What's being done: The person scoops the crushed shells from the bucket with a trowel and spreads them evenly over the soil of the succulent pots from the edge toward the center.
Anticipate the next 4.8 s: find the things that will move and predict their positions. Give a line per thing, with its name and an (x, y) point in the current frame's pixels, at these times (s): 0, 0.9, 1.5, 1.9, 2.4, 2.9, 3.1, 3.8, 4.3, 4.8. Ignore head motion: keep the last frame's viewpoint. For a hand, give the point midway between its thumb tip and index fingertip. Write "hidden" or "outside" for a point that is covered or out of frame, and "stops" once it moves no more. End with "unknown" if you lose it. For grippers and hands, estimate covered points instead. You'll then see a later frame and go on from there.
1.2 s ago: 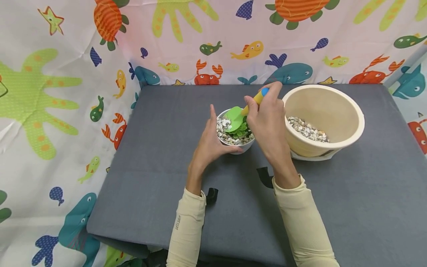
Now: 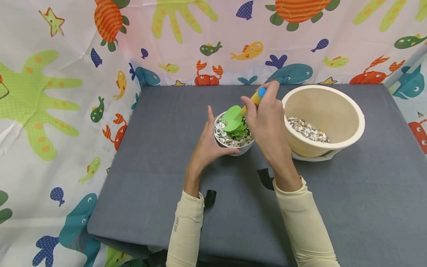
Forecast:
green trowel with yellow handle: (244, 110) (241, 110) (269, 101) (336, 96) (363, 112) (341, 115) (332, 117) (326, 116) (344, 111) (352, 112)
scoop of crushed shells: hidden hidden hidden hidden hidden hidden hidden (297, 124) (305, 110) (311, 109)
left hand: (225, 128) (226, 131) (230, 132) (238, 133) (292, 123) (300, 127) stops
right hand: (254, 93) (250, 94) (287, 87) (369, 84) (384, 98) (348, 104) (349, 99) (346, 100) (375, 98) (388, 99)

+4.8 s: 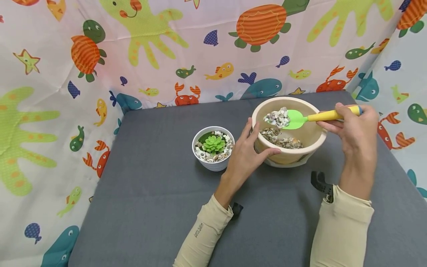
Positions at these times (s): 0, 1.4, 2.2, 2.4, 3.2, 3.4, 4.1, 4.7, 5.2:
green trowel with yellow handle: (312, 118) (294, 116) (280, 116) (277, 117) (268, 117) (265, 118) (255, 119) (246, 120) (236, 125)
scoop of crushed shells: (278, 118) (258, 118) (246, 121) (243, 121) (236, 122) (233, 123) (224, 125) (218, 128) (210, 133)
left hand: (269, 136) (240, 133) (225, 133) (221, 134) (214, 135) (213, 136) unknown
right hand: (338, 104) (322, 100) (307, 100) (303, 100) (293, 101) (290, 101) (279, 100) (267, 103) (252, 107)

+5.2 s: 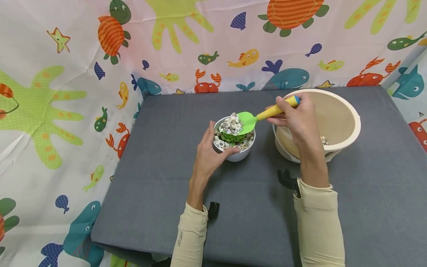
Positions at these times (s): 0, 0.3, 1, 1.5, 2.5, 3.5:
green trowel with yellow handle: (261, 116) (252, 115) (248, 115) (253, 112) (254, 116) (257, 117)
scoop of crushed shells: (232, 124) (226, 126) (224, 127) (226, 125) (227, 127) (229, 126)
right hand: (281, 98) (267, 96) (262, 97) (266, 95) (270, 98) (275, 98)

